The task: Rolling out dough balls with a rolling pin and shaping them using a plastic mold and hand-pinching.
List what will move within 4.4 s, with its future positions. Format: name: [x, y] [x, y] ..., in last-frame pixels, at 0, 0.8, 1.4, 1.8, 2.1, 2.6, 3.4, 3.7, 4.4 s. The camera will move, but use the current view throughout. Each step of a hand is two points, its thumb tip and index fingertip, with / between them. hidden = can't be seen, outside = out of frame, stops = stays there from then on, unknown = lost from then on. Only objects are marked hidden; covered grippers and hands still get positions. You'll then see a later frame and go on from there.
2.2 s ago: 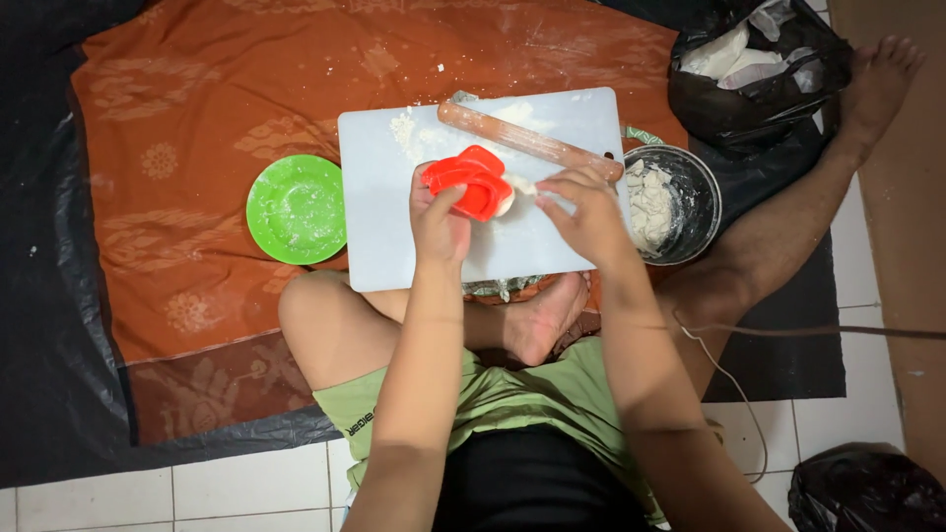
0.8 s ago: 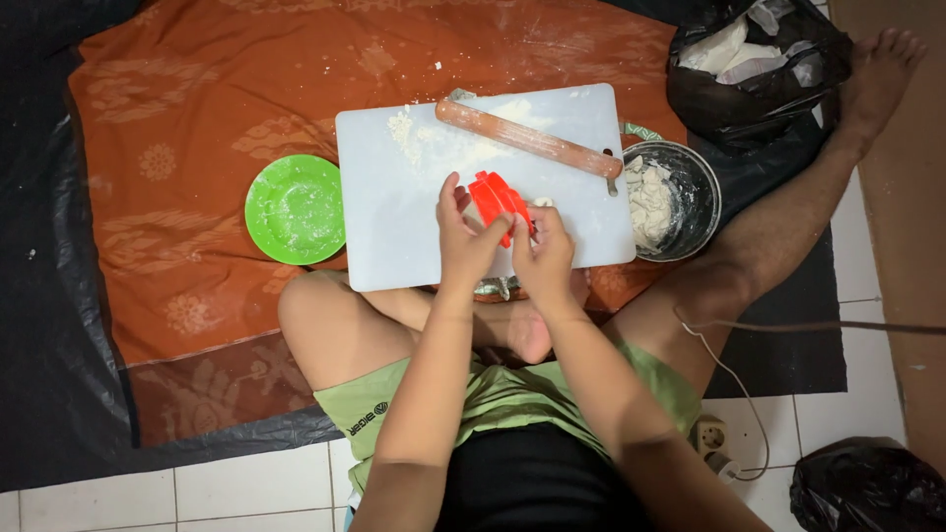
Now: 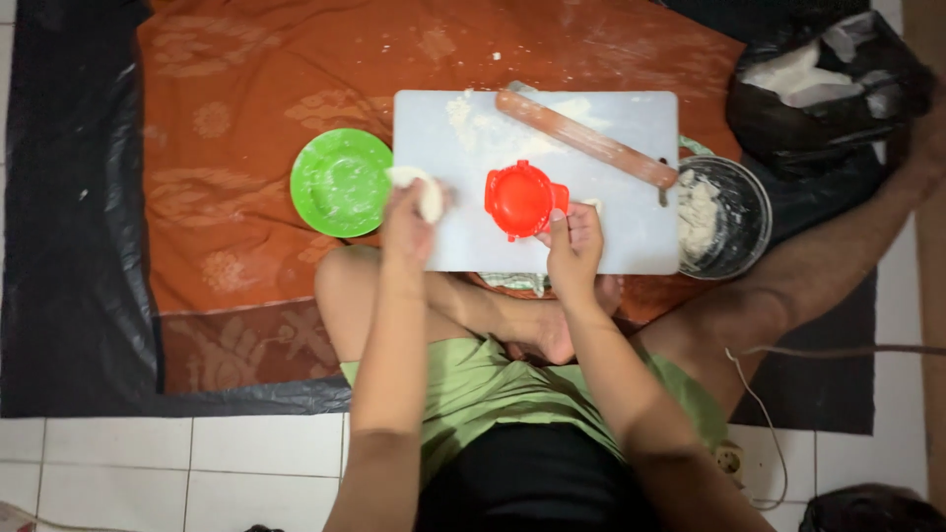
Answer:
red plastic dumpling mold: [523, 199] [486, 232] [476, 229] [417, 165] stops
half-moon dumpling: [420, 189] [309, 192] [310, 184] stops
lump of dough trimmings: [591, 205] [591, 205] [591, 205] [531, 207] [532, 205] [562, 197] stops
left hand: [418, 182]/[416, 173] [302, 189]/[287, 188] [464, 219]/[468, 201] [411, 179]/[379, 171] [507, 219]/[493, 187] [572, 220]/[566, 187] [564, 214]/[565, 188] stops
right hand: [558, 207]/[558, 206] [529, 234]/[530, 229] [515, 225]/[512, 219] [541, 221]/[547, 193] [541, 234]/[536, 191] [675, 189]/[702, 179] [679, 195]/[705, 191] [685, 179]/[685, 187] [749, 197]/[761, 187]

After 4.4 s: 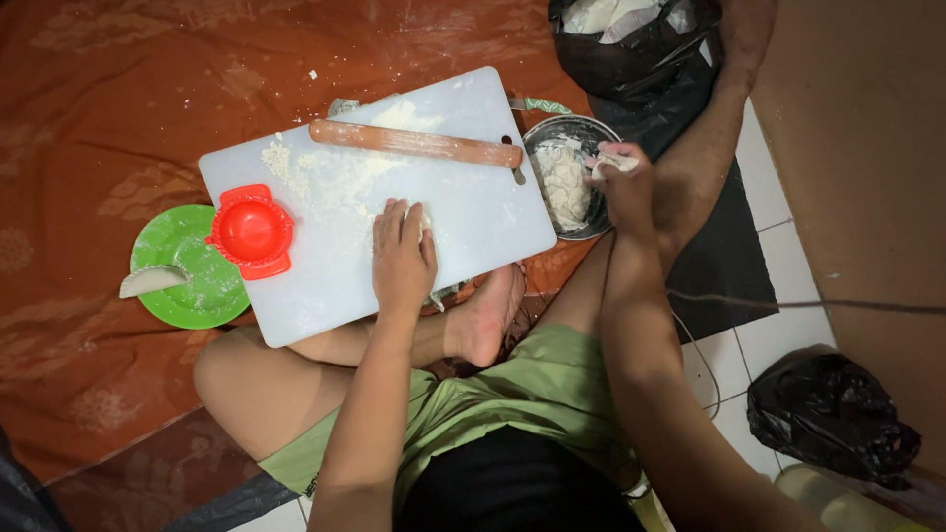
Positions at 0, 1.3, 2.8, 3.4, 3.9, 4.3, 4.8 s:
lump of dough trimmings: [420, 220] [419, 219] [383, 241] [372, 251] [351, 251] [334, 251] [348, 271]
small piece of dough: [613, 164] hidden [492, 229] [460, 228] [439, 235] [389, 242] hidden
left hand: [427, 231]/[419, 206] [426, 230]/[415, 205] [350, 228]/[367, 212] [352, 223]/[366, 236] [397, 235]/[391, 213] [294, 223]/[340, 240] [313, 236]/[332, 246]
right hand: [602, 160]/[610, 148] [571, 152]/[561, 143] [493, 178]/[507, 210] [471, 192]/[445, 203] [472, 201]/[430, 209] [418, 219]/[414, 202] [493, 186]/[489, 175]

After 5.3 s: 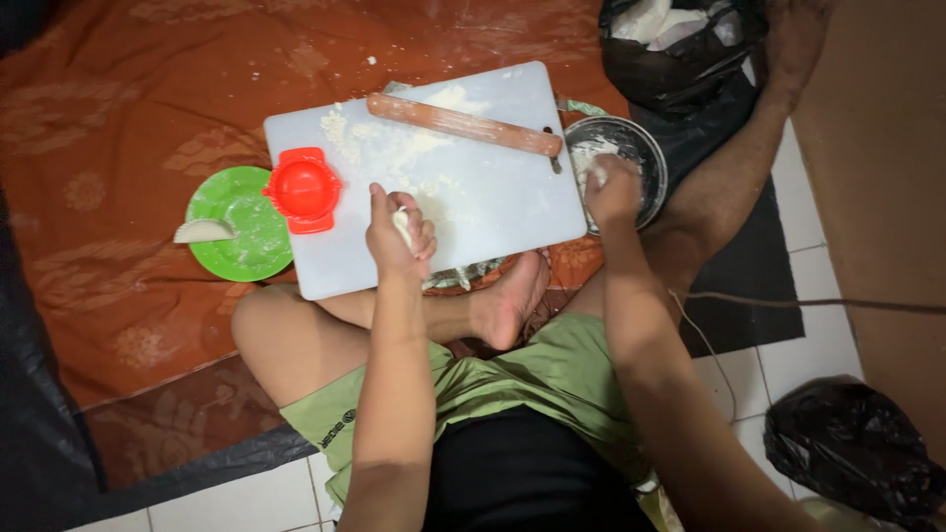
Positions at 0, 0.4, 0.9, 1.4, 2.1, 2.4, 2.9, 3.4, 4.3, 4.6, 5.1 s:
lump of dough trimmings: [404, 226] [443, 214] [493, 177] [419, 213] [511, 221] [447, 197] [455, 220] [510, 220] [526, 220] [531, 220] [430, 222]
left hand: [364, 187]/[406, 204] [385, 158]/[411, 168] [408, 138]/[414, 133] [380, 184]/[415, 196] [449, 190]/[459, 191] [462, 192]/[446, 169] [453, 193]/[449, 173] [449, 190]/[457, 182] [428, 184]/[434, 190] [466, 197]/[468, 192] [410, 193]/[434, 212]
right hand: [590, 174]/[596, 163] [450, 189]/[434, 185] [456, 163]/[487, 160] [508, 207]/[454, 185] [486, 201]/[493, 233] [503, 205]/[479, 167] [469, 216]/[478, 206] [481, 202]/[495, 221] [463, 221]/[446, 230] [506, 197]/[513, 232] [501, 218]/[467, 202]

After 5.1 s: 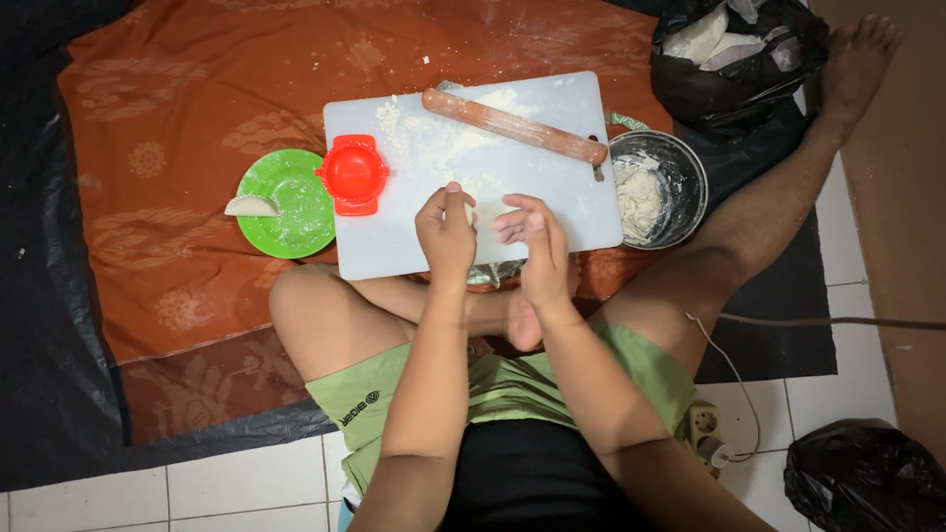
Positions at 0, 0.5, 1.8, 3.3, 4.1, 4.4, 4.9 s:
lump of dough trimmings: [469, 214] hidden [556, 217] [517, 216] [537, 227] [530, 228] [457, 219]
left hand: [452, 184]/[473, 205] [506, 189]/[519, 187] [498, 192]/[500, 191] [496, 194]/[508, 181] [486, 182]/[492, 186] [507, 187]/[504, 184] [445, 186]/[462, 214]
right hand: [541, 215]/[507, 197] [542, 196]/[524, 215] [529, 197]/[544, 223] [558, 190]/[536, 179] [521, 199]/[513, 230] [551, 186]/[529, 218] [541, 218]/[498, 209]

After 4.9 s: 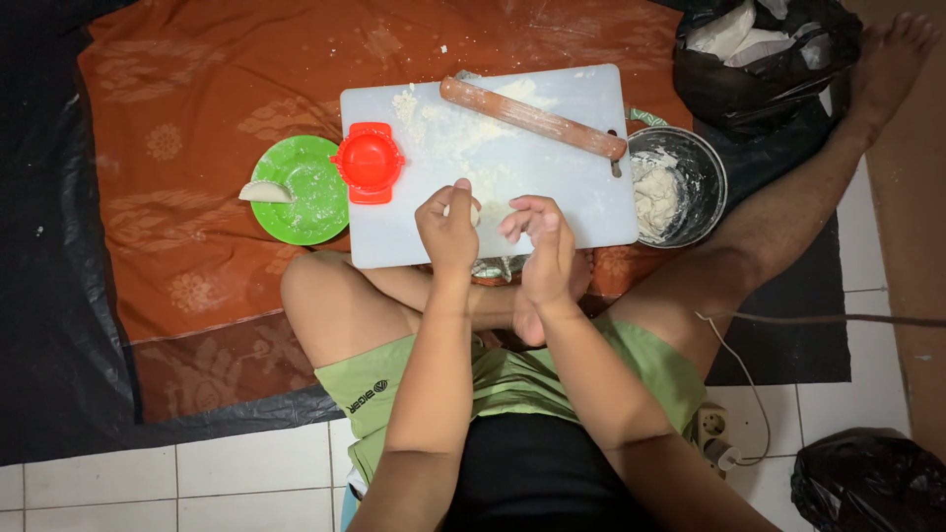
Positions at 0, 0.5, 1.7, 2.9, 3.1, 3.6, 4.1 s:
lump of dough trimmings: [471, 213] [555, 224] hidden hidden [558, 222] [465, 202] hidden
left hand: [461, 178]/[477, 208] [513, 185]/[520, 189] [509, 180]/[509, 173] [494, 179]/[492, 175] [515, 189]/[507, 189] [478, 188]/[482, 181] [511, 181]/[504, 190]
right hand: [557, 214]/[513, 204] [562, 182]/[552, 220] [547, 201]/[530, 224] [530, 208]/[510, 220] [529, 202]/[544, 230] [558, 233]/[514, 175] [525, 244]/[514, 206]

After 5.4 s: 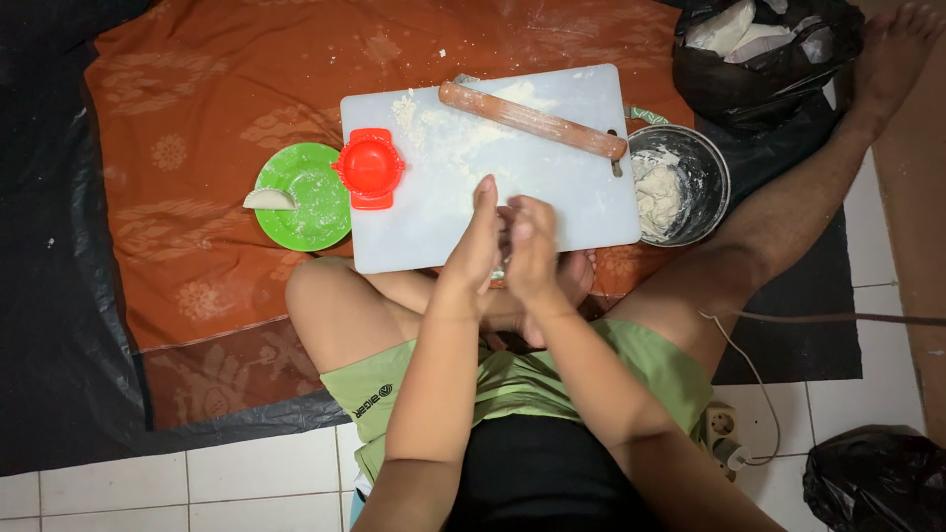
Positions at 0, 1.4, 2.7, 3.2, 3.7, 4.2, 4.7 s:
lump of dough trimmings: hidden [558, 227] [546, 229] [460, 215] [564, 224] [458, 211] [525, 220]
left hand: [485, 178]/[492, 178] [511, 189]/[519, 182] [520, 188]/[520, 184] [461, 179]/[473, 217] [519, 193]/[513, 191] [465, 187]/[477, 207] [501, 189]/[503, 187]
right hand: [528, 224]/[508, 202] [568, 194]/[553, 241] [564, 189]/[543, 224] [548, 220]/[504, 200] [542, 197]/[548, 225] [540, 222]/[501, 187] [547, 208]/[517, 214]

